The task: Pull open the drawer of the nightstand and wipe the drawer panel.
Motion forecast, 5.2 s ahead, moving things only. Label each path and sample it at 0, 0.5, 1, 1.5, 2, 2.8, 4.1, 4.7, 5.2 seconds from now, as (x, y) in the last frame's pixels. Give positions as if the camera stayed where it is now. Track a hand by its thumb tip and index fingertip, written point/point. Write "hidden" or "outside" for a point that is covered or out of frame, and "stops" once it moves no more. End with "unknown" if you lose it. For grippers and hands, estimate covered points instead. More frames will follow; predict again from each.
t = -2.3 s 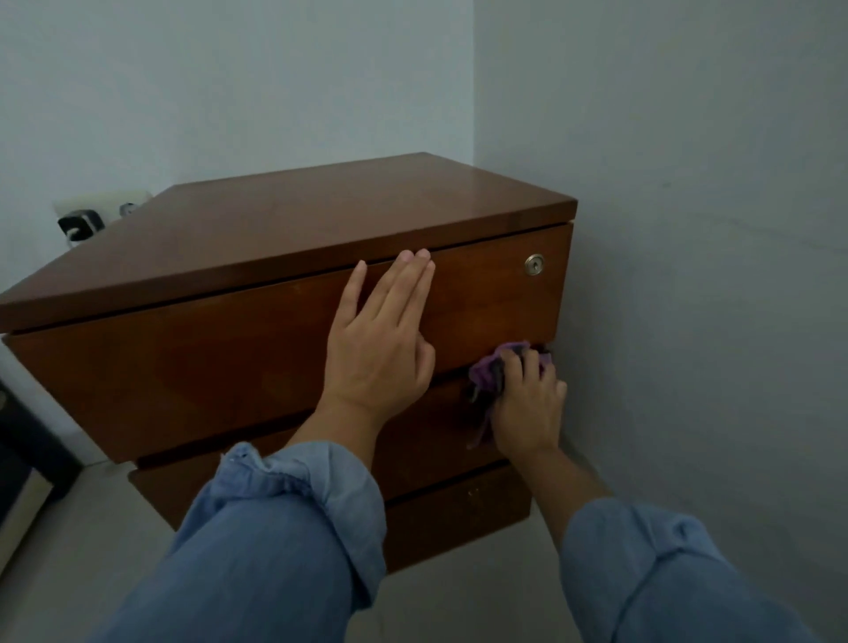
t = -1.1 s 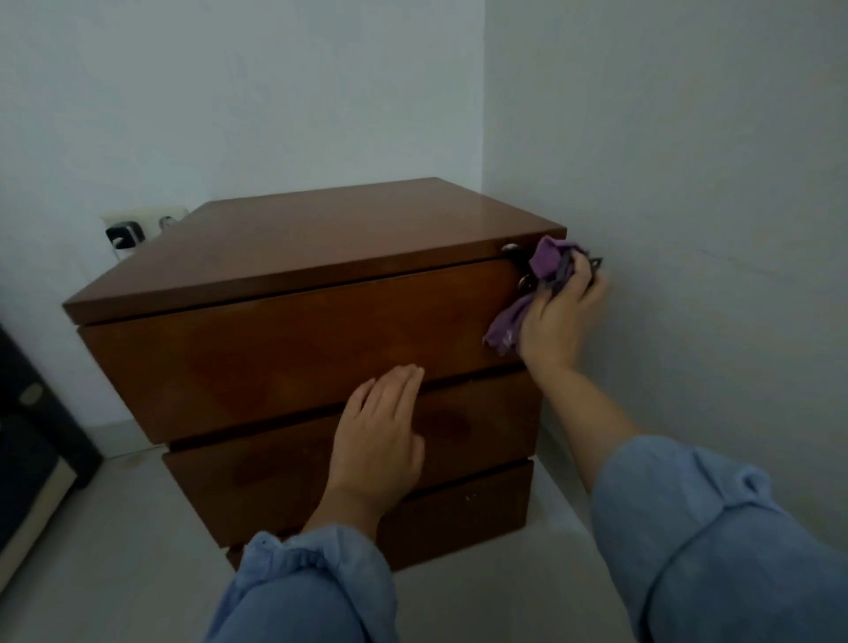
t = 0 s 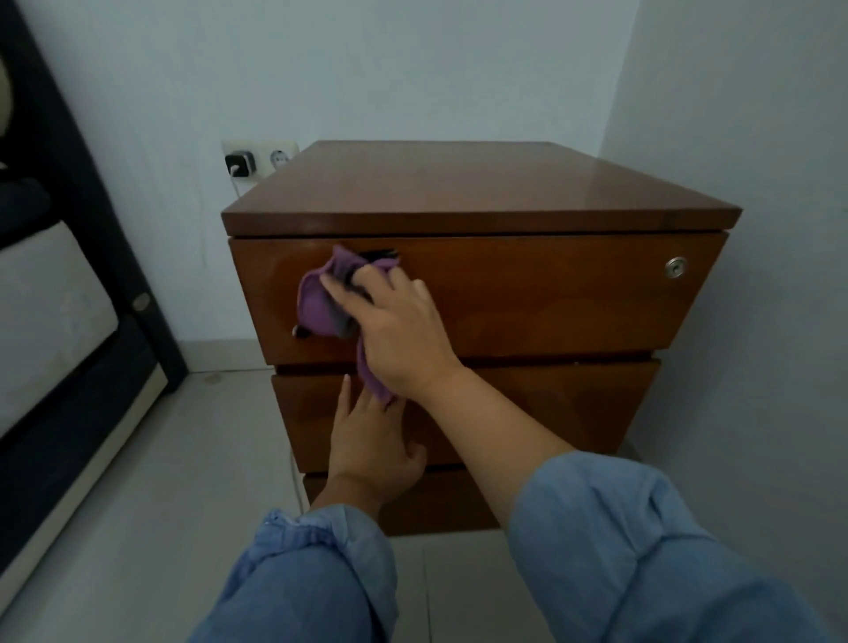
purple cleaning cloth: (339, 297) (493, 392) (491, 400) (513, 449) (579, 375) (539, 397) (392, 388) (387, 424) (483, 417)
brown wooden drawer: (464, 416) (464, 416) (460, 419) (466, 435) (463, 448) (465, 447) (462, 443) (472, 451) (455, 431)
left hand: (421, 435)/(412, 369) (432, 440)/(407, 350) (438, 417)/(406, 349) (444, 397)/(405, 355) (509, 409)/(487, 351) (526, 437)/(507, 362) (288, 439)/(279, 397) (313, 498)/(297, 418) (403, 459)/(400, 379)
right hand: (363, 315)/(334, 272) (508, 389)/(504, 355) (501, 393)/(505, 355) (509, 374)/(509, 361) (607, 322)/(618, 307) (562, 382)/(560, 354) (393, 445)/(392, 367) (401, 435)/(403, 377) (493, 409)/(511, 383)

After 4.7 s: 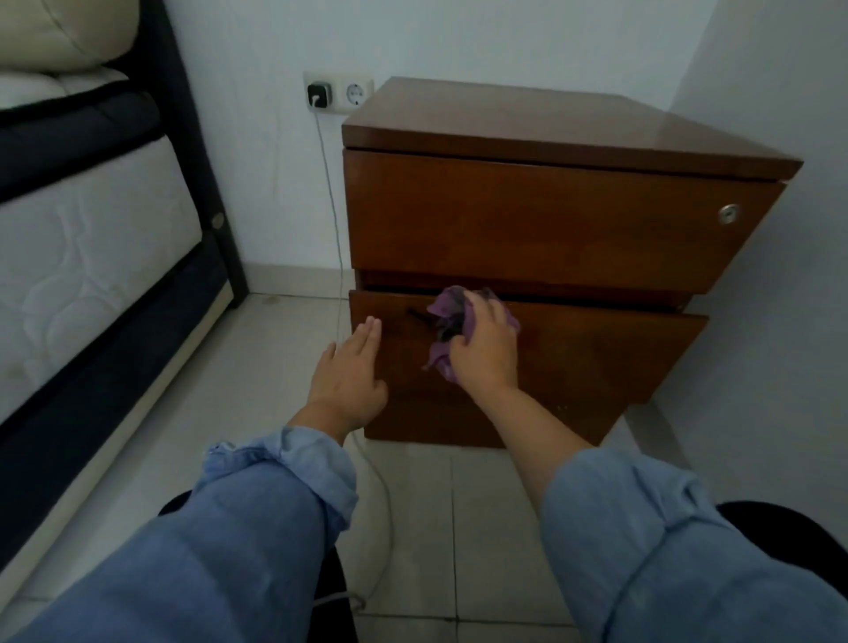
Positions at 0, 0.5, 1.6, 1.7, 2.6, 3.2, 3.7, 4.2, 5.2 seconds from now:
purple cleaning cloth: (450, 323) (527, 336) (666, 326) (652, 341) (594, 336) (541, 379) (519, 345) (479, 377) (413, 381)
brown wooden drawer: (517, 358) (502, 342) (505, 332) stops
left hand: (385, 375)/(376, 312) (459, 356)/(463, 291) (545, 353)/(574, 298) (541, 352)/(570, 301) (486, 337)/(506, 291) (489, 333)/(510, 290) (415, 332)/(429, 285) (419, 340)/(431, 284) (378, 336)/(390, 280)
right hand: (462, 333)/(467, 288) (537, 329)/(554, 311) (658, 329)/(688, 337) (650, 343)/(678, 354) (588, 338)/(619, 349) (563, 383)/(565, 403) (502, 343)/(535, 356) (513, 368)/(496, 377) (429, 377)/(438, 379)

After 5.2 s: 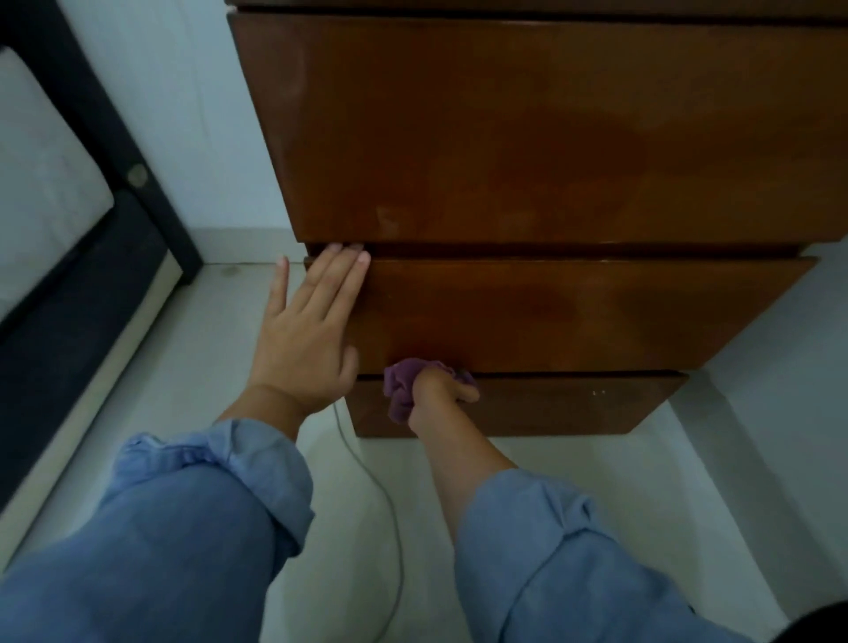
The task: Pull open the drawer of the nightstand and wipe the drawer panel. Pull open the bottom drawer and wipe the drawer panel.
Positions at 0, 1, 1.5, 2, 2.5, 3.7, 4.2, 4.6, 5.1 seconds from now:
purple cleaning cloth: (408, 382) (385, 354) (361, 283) (376, 352) (527, 445) (560, 455) (570, 461) (585, 458) (728, 399)
brown wooden drawer: (514, 406) (514, 406) (514, 406) (514, 406) (514, 406) (519, 406) (518, 424) (524, 430) (547, 433)
left hand: (350, 340)/(361, 254) (304, 314)/(316, 278) (291, 302)/(321, 283) (293, 308)/(321, 294) (349, 396)/(342, 371) (418, 371)/(413, 379) (419, 370)/(412, 399) (426, 388)/(418, 397) (539, 437)/(526, 386)
right hand: (429, 372)/(441, 378) (397, 372)/(364, 359) (383, 306)/(347, 264) (377, 376)/(348, 360) (552, 467)/(523, 396) (582, 370)/(583, 382) (583, 369)/(586, 386) (582, 375)/(584, 390) (745, 356)/(770, 333)

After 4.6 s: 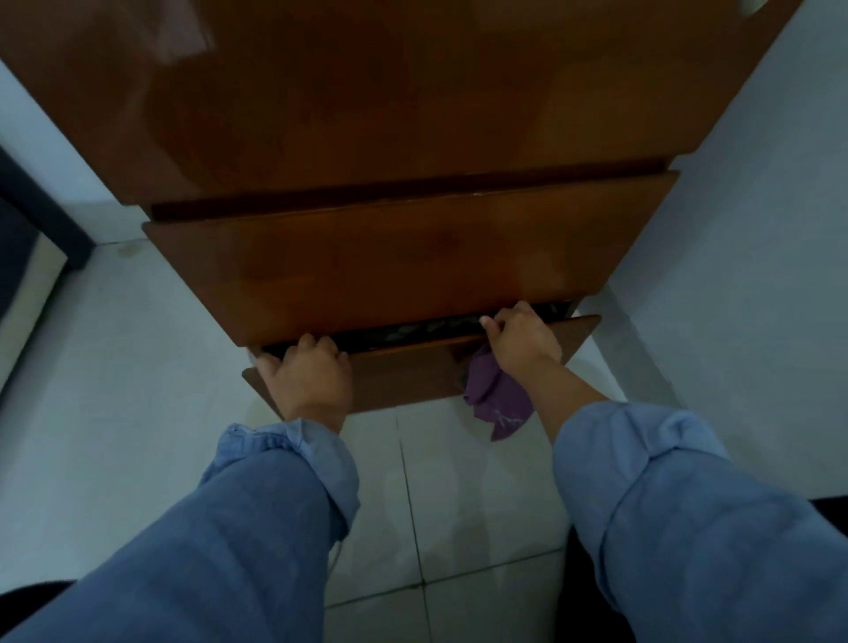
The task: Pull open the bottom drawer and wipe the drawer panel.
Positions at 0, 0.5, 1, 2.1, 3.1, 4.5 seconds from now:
purple cleaning cloth: (497, 391) (615, 317) (567, 316) (461, 339) (225, 388) (540, 363)
brown wooden drawer: (419, 373) (435, 369) (433, 371) (411, 378) (406, 383) (416, 351)
left hand: (333, 346)/(329, 356) (449, 378)/(437, 331) (445, 390)/(436, 329) (316, 421)/(289, 353) (214, 408)/(231, 392) (444, 372)/(449, 317)
right hand: (487, 313)/(494, 327) (626, 274)/(648, 249) (547, 333)/(570, 302) (455, 376)/(469, 320) (248, 430)/(220, 369) (558, 353)/(556, 365)

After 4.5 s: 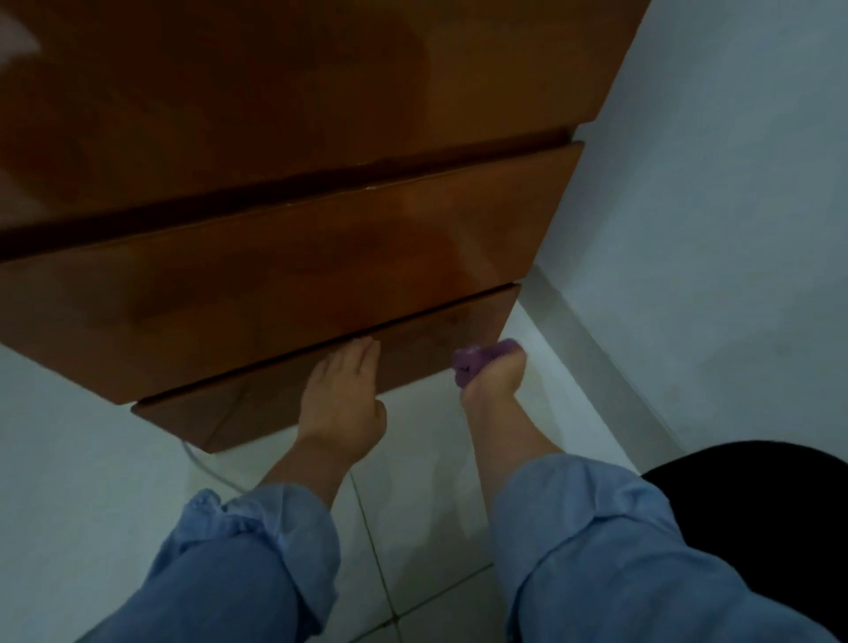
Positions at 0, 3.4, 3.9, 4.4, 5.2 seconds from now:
purple cleaning cloth: (480, 358) hidden hidden (272, 445) (237, 454)
left hand: (377, 389)/(374, 327) (225, 462)/(222, 387) (160, 462)/(159, 402) (167, 460)/(152, 399) (112, 439)/(134, 400)

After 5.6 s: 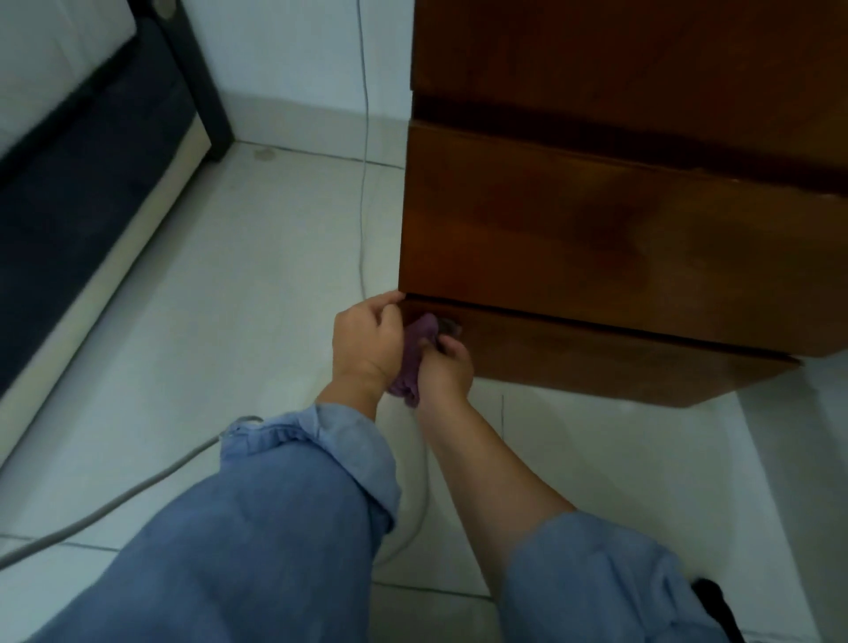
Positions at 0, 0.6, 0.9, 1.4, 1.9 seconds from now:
purple cleaning cloth: (417, 350) (406, 378) (426, 410) (614, 324) hidden
left hand: (387, 302)/(405, 291) (375, 303)/(405, 291) (394, 312)/(405, 292) (585, 349)/(566, 292) unknown
right hand: (419, 334)/(422, 335) (407, 368)/(407, 365) (432, 377)/(429, 390) (627, 296)/(587, 280) unknown

